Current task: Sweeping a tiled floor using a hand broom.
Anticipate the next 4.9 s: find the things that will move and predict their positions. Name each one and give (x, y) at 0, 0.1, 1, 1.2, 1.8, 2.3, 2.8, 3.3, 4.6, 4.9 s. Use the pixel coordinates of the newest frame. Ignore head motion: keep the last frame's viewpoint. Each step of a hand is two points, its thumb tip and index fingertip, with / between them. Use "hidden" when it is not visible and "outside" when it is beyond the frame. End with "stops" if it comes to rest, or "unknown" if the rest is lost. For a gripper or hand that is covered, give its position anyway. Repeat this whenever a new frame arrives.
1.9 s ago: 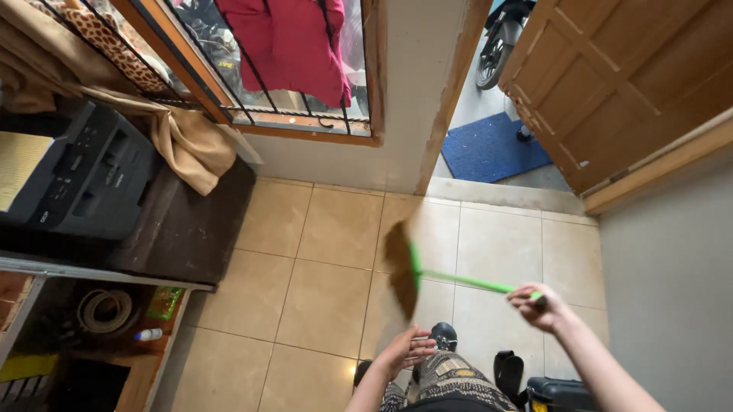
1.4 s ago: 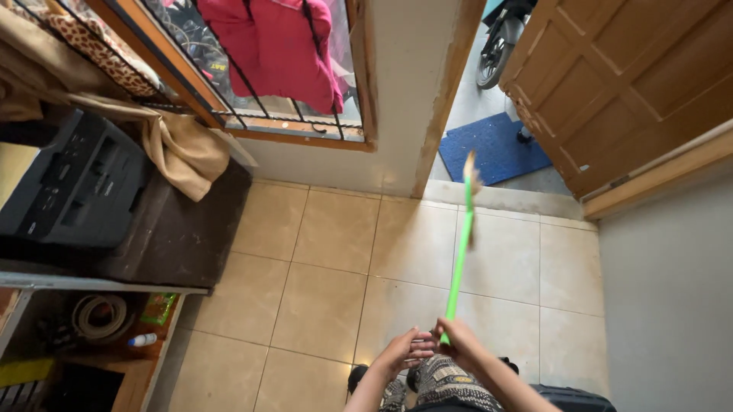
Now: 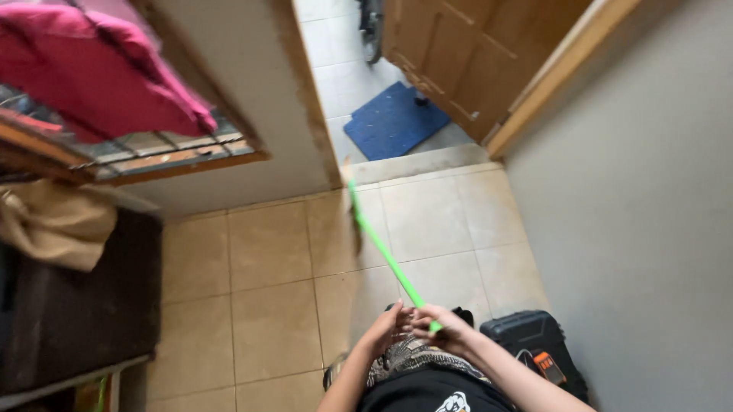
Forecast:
green-handled broom with brown bristles: (379, 246) (379, 263) (456, 171) (479, 198) (468, 203) (476, 177) (458, 211) (421, 126) (443, 164) (396, 155)
left hand: (400, 301)/(415, 311) (408, 297)/(425, 307) (395, 239)/(407, 254) (390, 223)/(401, 236) (390, 218)/(398, 232) (413, 208)/(417, 224) (388, 209)/(394, 224) (407, 188)/(412, 208) (410, 199)/(398, 209) (390, 198)/(384, 209)
right hand: (415, 313)/(418, 314) (438, 311)/(446, 314) (480, 251)/(472, 250) (499, 275)/(490, 275) (409, 226)/(412, 226) (474, 259)/(470, 258) (403, 226)/(408, 229) (421, 196)/(421, 197) (378, 202)/(376, 205) (374, 201)/(380, 205)

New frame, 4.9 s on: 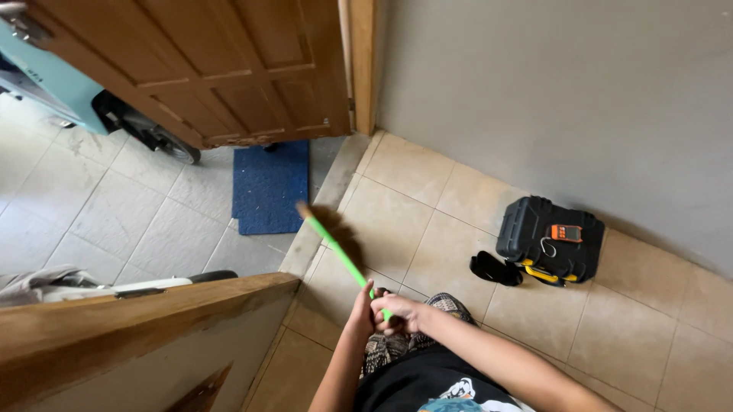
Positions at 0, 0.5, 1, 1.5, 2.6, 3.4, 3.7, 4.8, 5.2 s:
green-handled broom with brown bristles: (338, 252) (414, 211) (445, 207) (379, 209) (374, 192) (384, 229) (373, 226) (397, 311) outside
left hand: (370, 279)/(377, 293) (386, 267)/(400, 268) (363, 286)/(377, 284) (404, 259)/(417, 261) (405, 237)/(422, 243) (401, 275)/(404, 285) (417, 282)/(423, 298) (410, 368)/(405, 379) outside
right hand: (372, 311)/(379, 309) (482, 263)/(486, 267) (425, 270)/(429, 270) (459, 264)/(464, 263) (445, 246)/(446, 243) (392, 290)/(399, 294) (412, 311)/(420, 316) outside outside

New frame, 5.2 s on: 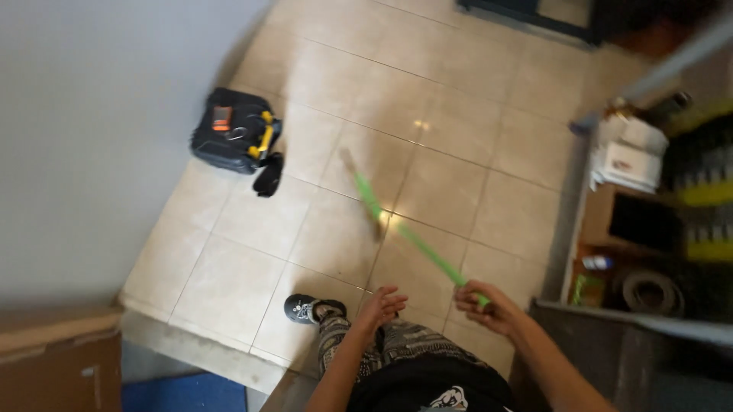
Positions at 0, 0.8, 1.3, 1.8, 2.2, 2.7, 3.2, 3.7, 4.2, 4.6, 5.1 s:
green-handled broom with brown bristles: (404, 231) (487, 261) (415, 234) (465, 241) (397, 223) (500, 200) (570, 231) (467, 182) (615, 198) (552, 212) (511, 183)
left hand: (386, 287)/(396, 288) (391, 299)/(398, 301) (442, 293)/(451, 314) (420, 277)/(427, 291) (392, 268)/(398, 279) (408, 246)/(417, 254) (439, 230)/(445, 235) (491, 242)/(491, 258) (520, 233)/(525, 243) (469, 245)/(475, 249) (516, 236)/(521, 242)
right hand: (462, 291)/(477, 299) (428, 308)/(425, 314) (444, 321)/(444, 320) (400, 286)/(406, 284) (379, 280)/(384, 281) (532, 295)/(524, 298) (518, 255)/(514, 257) (496, 254)/(496, 254) (579, 268)/(587, 272) (495, 257)/(493, 260) (570, 256)/(568, 258)

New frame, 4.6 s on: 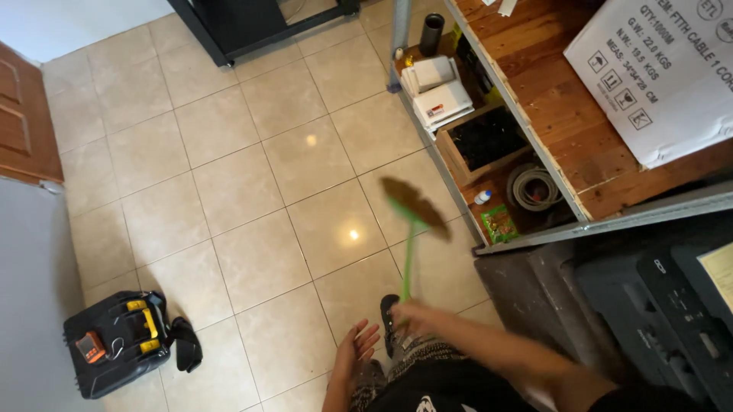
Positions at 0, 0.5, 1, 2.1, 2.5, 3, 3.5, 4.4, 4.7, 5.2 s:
green-handled broom with brown bristles: (411, 236) (343, 258) (440, 184) (341, 144) (312, 190) (330, 133) (395, 122) (369, 81) (358, 121) (324, 98)
left hand: (354, 327)/(367, 321) (380, 297)/(393, 292) (369, 273)/(381, 270) (360, 198)/(354, 211) (318, 225)/(331, 233) (315, 179)/(331, 181) (307, 191)/(321, 190) (391, 131)/(393, 139) (367, 157)/(374, 158) (389, 124)/(393, 130)
right hand: (392, 308)/(393, 313) (429, 285)/(430, 287) (428, 238)/(437, 245) (341, 220)/(346, 221) (313, 245)/(317, 249) (401, 174)/(400, 181) (377, 168)/(378, 169) (376, 141)/(379, 143) (364, 172)/(368, 175) (392, 120)/(400, 121)

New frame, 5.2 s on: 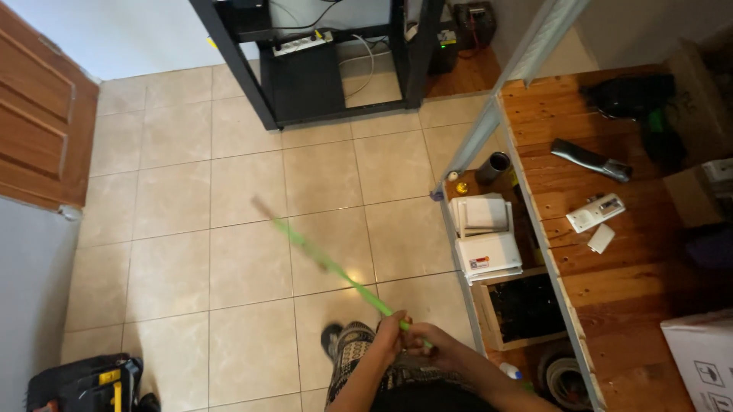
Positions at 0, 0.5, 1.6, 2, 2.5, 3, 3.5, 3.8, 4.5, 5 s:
green-handled broom with brown bristles: (336, 269) (397, 246) (333, 137) (279, 110) (308, 126) (315, 74) (417, 36) (426, 39) (461, 56) (460, 104)
left hand: (403, 308)/(406, 318) (399, 289)/(407, 296) (344, 160)/(350, 167) (320, 145)/(328, 151) (327, 153)/(337, 161) (353, 112)/(364, 120) (342, 98)/(351, 104) (336, 119)/(346, 124) (382, 92)/(392, 99) (350, 127)/(360, 134)
right hand: (406, 329)/(415, 337) (392, 309)/(393, 312) (334, 163)/(337, 162) (313, 143)/(317, 140) (317, 149)/(325, 148) (352, 101)/(355, 99) (442, 43)/(448, 46) (476, 38)/(483, 37) (481, 42)/(487, 46) (434, 123)/(434, 125)

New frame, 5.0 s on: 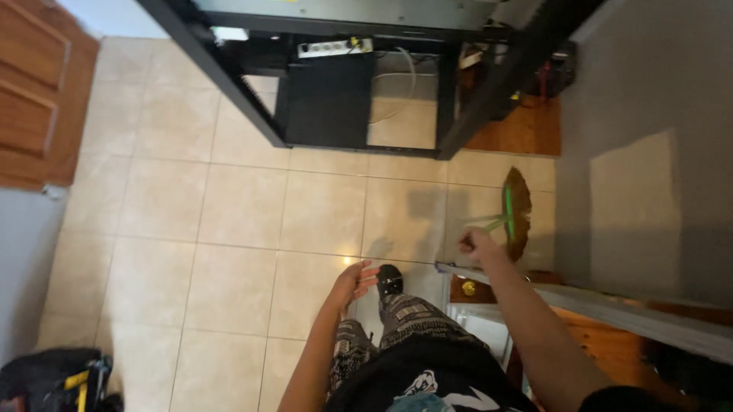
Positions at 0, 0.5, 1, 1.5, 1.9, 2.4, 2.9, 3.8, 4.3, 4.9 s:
green-handled broom with brown bristles: (502, 220) (339, 237) (323, 235) (263, 354) (207, 354) (225, 370) (158, 383) (206, 359) (133, 366) (201, 316)
left hand: (361, 264)/(372, 262) (363, 271)/(373, 273) (377, 271)/(384, 283) (325, 341)/(334, 342) (298, 336)/(302, 341) (272, 368)/(279, 374) (219, 383)/(234, 364) outside/(250, 396) (205, 333)/(221, 325) (245, 307)/(252, 309)
right hand: (464, 230)/(465, 236) (371, 302)/(359, 296) (372, 298)/(371, 295) (325, 373)/(331, 376) (293, 368)/(299, 370) (269, 398)/(275, 402) (235, 311)/(241, 304) (275, 398)/(277, 396) (217, 345)/(228, 336) (241, 329)/(244, 328)

